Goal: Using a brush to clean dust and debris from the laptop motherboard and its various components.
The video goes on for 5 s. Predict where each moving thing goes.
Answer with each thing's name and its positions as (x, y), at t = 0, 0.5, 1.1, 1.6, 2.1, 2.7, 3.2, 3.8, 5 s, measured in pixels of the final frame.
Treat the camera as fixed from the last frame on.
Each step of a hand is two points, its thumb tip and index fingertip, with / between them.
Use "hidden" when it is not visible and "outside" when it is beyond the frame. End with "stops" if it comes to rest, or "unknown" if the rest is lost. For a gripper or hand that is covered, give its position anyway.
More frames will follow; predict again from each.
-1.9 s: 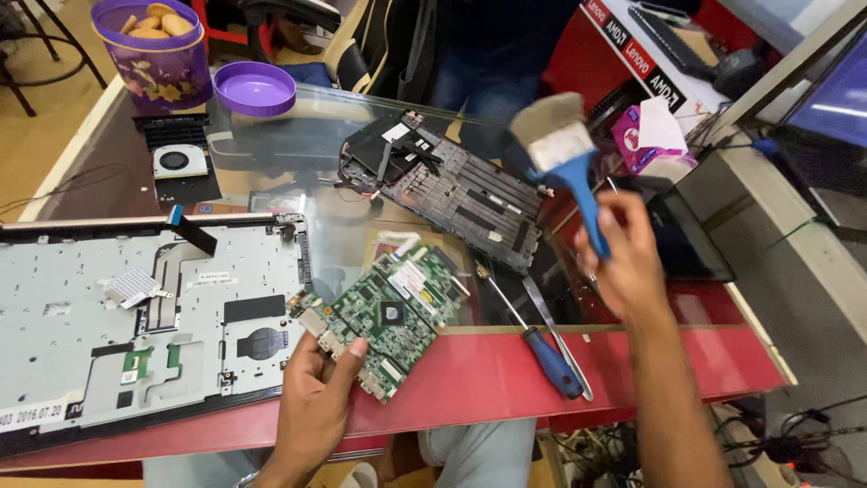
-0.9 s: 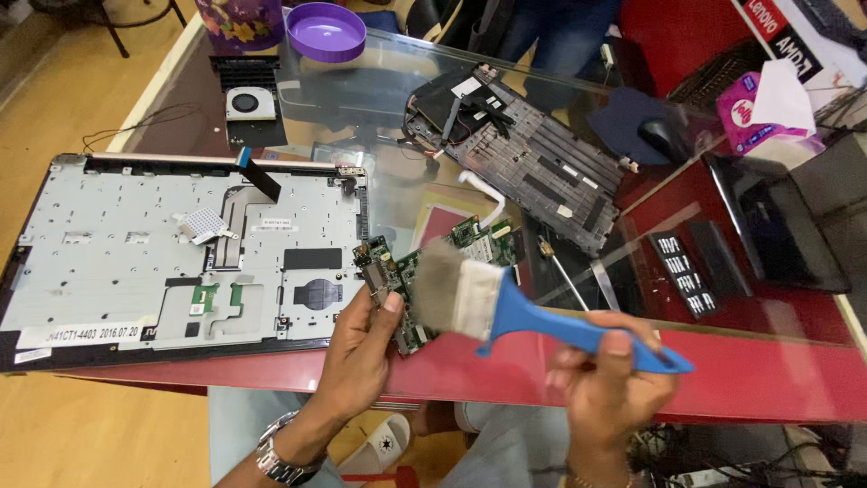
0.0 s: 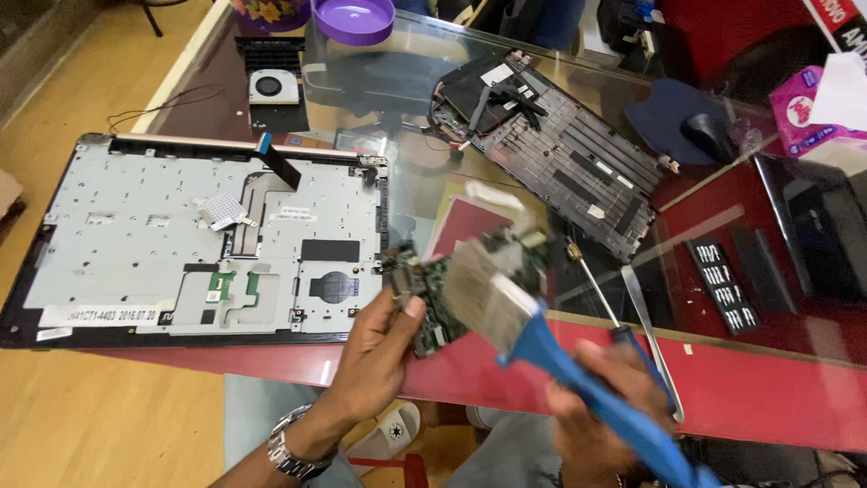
blue-handled paintbrush: (549, 350) (515, 366) (561, 344) (508, 347) (486, 361) (528, 367) (535, 373) (586, 355) (572, 342)
green laptop motherboard: (447, 287) (454, 274) (449, 275) (458, 264) (444, 265) (442, 268) stops
left hand: (419, 302)/(443, 270) (402, 295)/(430, 285) (396, 293)/(414, 250) (400, 295)/(428, 261) (386, 289)/(409, 240) (385, 287)/(401, 237) (382, 284)/(398, 236) (376, 280)/(394, 234) (383, 288)/(402, 239)
right hand: (562, 403)/(587, 348) (522, 370)/(517, 339) (569, 371)/(591, 326) (521, 340)/(515, 312) (499, 375)/(497, 340) (541, 362)/(532, 331) (555, 360)/(542, 343) (617, 396)/(630, 337) (550, 374)/(578, 345)

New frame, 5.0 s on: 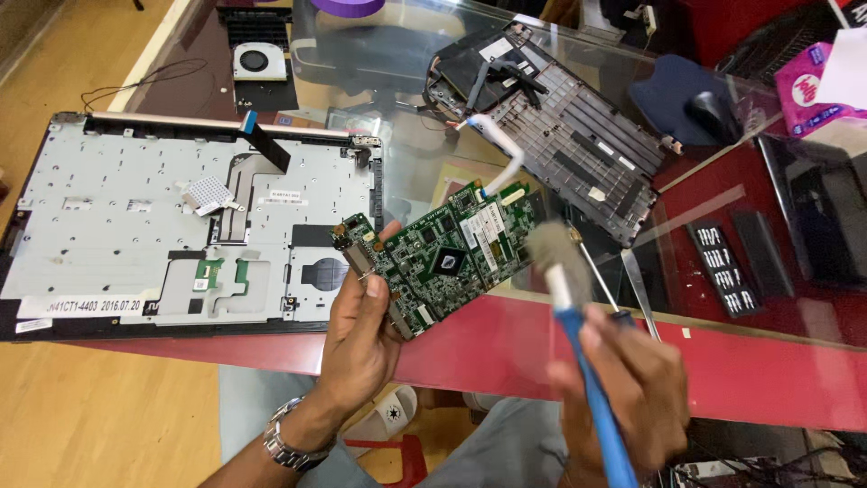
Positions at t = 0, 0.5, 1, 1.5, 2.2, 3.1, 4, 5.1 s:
blue-handled paintbrush: (576, 332) (514, 327) (563, 311) (528, 372) (618, 351) (618, 328) (583, 309) (502, 420)
green laptop motherboard: (444, 260) (445, 265) (450, 271) (450, 267) (455, 267) (461, 276) (452, 271) (430, 254)
left hand: (377, 277)/(397, 225) (389, 288)/(405, 233) (394, 287)/(413, 237) (388, 282)/(408, 231) (394, 280)/(411, 232) (404, 295)/(420, 247) (398, 292)/(410, 239) (360, 275)/(350, 225)
right hand: (553, 366)/(582, 336) (491, 353)/(513, 323) (531, 329)/(562, 298) (522, 413)/(535, 375) (609, 316)/(601, 329) (630, 302)/(601, 294) (554, 325)/(574, 294) (516, 468)/(516, 427)

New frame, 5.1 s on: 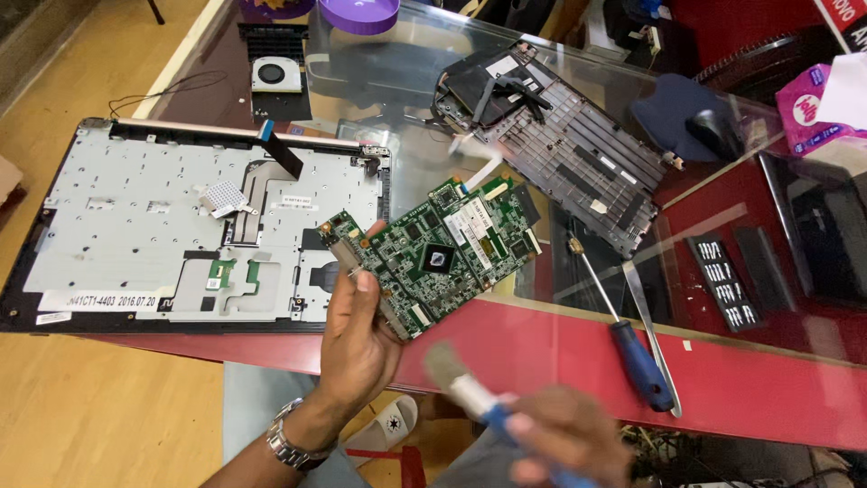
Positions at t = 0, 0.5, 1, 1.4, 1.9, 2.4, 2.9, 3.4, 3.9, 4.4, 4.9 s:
blue-handled paintbrush: (501, 420) (647, 357) (527, 375) (640, 382) (517, 374) (481, 366) (602, 408) (711, 145) (630, 147) stops
green laptop motherboard: (435, 258) (436, 258) (435, 256) (440, 264) (444, 265) (442, 261) (446, 266) (455, 277) (462, 294) (479, 322) (494, 348)
left hand: (367, 276)/(359, 229) (365, 268)/(377, 225) (368, 270)/(378, 226) (371, 272)/(384, 228) (386, 287)/(399, 239) (387, 288)/(400, 238) (386, 284)/(395, 232) (393, 279)/(409, 236) (395, 286)/(413, 251) (385, 305)/(403, 263) (400, 326)/(394, 273)
right hand: (515, 467)/(515, 427) (662, 370)/(678, 331) (520, 399)/(550, 375) (668, 389)/(653, 368) (514, 395)/(530, 362) (461, 375)/(482, 362) (606, 419)/(611, 385) (703, 129)/(720, 131) (621, 131)/(633, 134) (648, 331)/(669, 297) (578, 382)/(608, 347)

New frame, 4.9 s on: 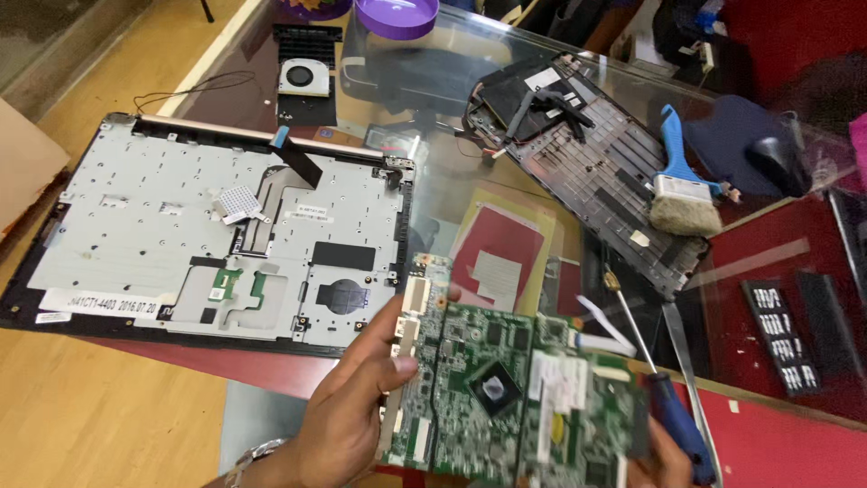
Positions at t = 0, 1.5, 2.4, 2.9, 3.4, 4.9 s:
green laptop motherboard: (508, 390) (504, 333) (502, 335) (501, 339) (514, 328) (534, 310)
left hand: (405, 359)/(405, 296) (475, 313)/(424, 301) (449, 389)/(445, 287) (449, 386)/(453, 313) (467, 360)/(453, 304) (499, 301)/(461, 261)
right hand: (601, 439)/(639, 401) (519, 407)/(568, 325) (540, 406)/(582, 336) (536, 407)/(563, 348) (562, 395)/(569, 353) (598, 368)/(588, 335)

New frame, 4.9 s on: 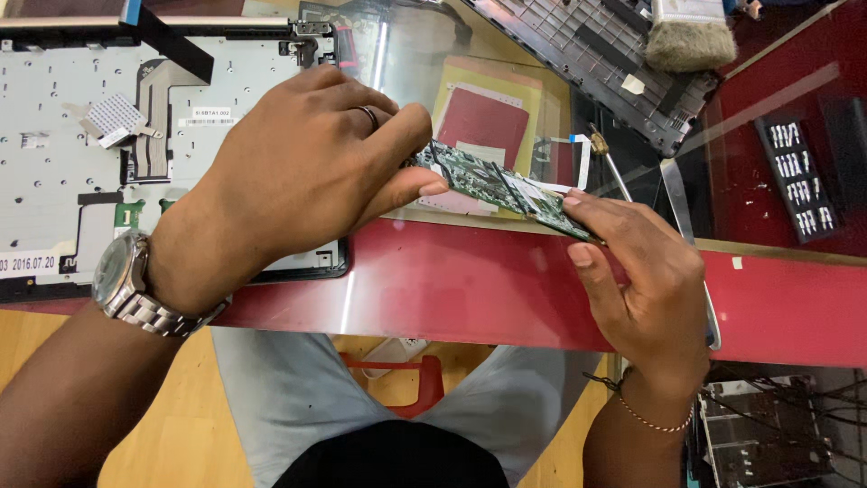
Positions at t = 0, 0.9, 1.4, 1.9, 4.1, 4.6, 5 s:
green laptop motherboard: (494, 187) (574, 138) (502, 198) (475, 211) stops
small perforated silver heatsink plate: (115, 118) (115, 118) (115, 118) (115, 118) (105, 118) (71, 84) (404, 178)
left hand: (447, 183)/(393, 141) (401, 118)/(441, 94) (385, 190)/(416, 157) (385, 249)/(396, 214) (114, 153)/(82, 116) (80, 130)/(35, 79) (400, 215)/(395, 150)
right hand: (577, 244)/(566, 207) (728, 198)/(698, 152) (617, 271)/(599, 225) (551, 275)/(547, 234) (567, 270)/(569, 228) (549, 271)/(561, 232) (548, 275)/(565, 236)

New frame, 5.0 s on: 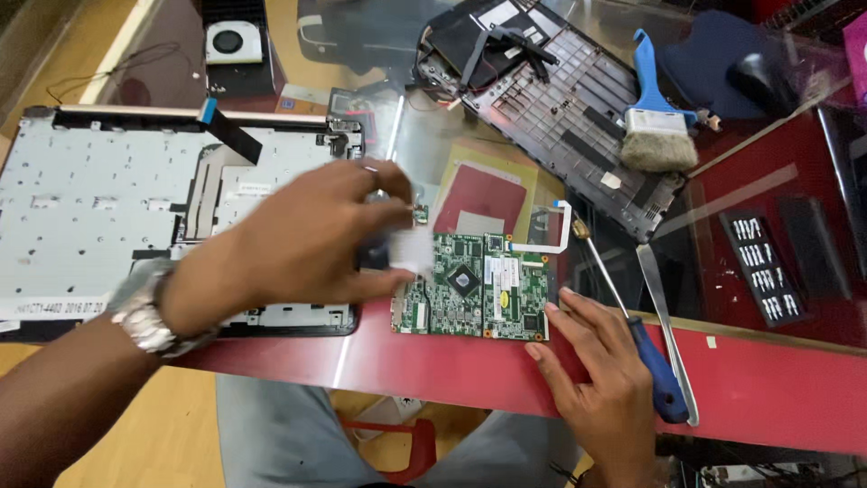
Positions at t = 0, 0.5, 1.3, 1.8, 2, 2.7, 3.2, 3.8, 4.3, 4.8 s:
small perforated silver heatsink plate: (412, 252) (439, 204) (422, 191) (421, 200) (433, 221) (439, 255) (429, 253) (440, 248) (451, 266) (444, 269)
blue-handled screwdriver: (630, 319) (630, 319) (630, 319) (630, 319) (630, 319) (647, 304) (802, 327) (748, 185) (553, 219) (503, 252)
left hand: (406, 284)/(406, 230) (437, 240)/(429, 188) (422, 221)/(409, 171) (426, 236)/(405, 183) (431, 256)/(421, 203) (434, 284)/(428, 241) (429, 280)/(412, 241) (439, 276)/(430, 231) (448, 294)/(440, 245) (438, 299)/(427, 247)
right hand: (534, 343)/(548, 308) (537, 346)/(550, 309) (528, 341)/(544, 299) (517, 347)/(530, 299) (560, 325)/(583, 298) (645, 322)/(670, 306) (831, 362)/(820, 340) (779, 208)/(759, 183) (518, 281)/(546, 243) (473, 294)/(501, 277)

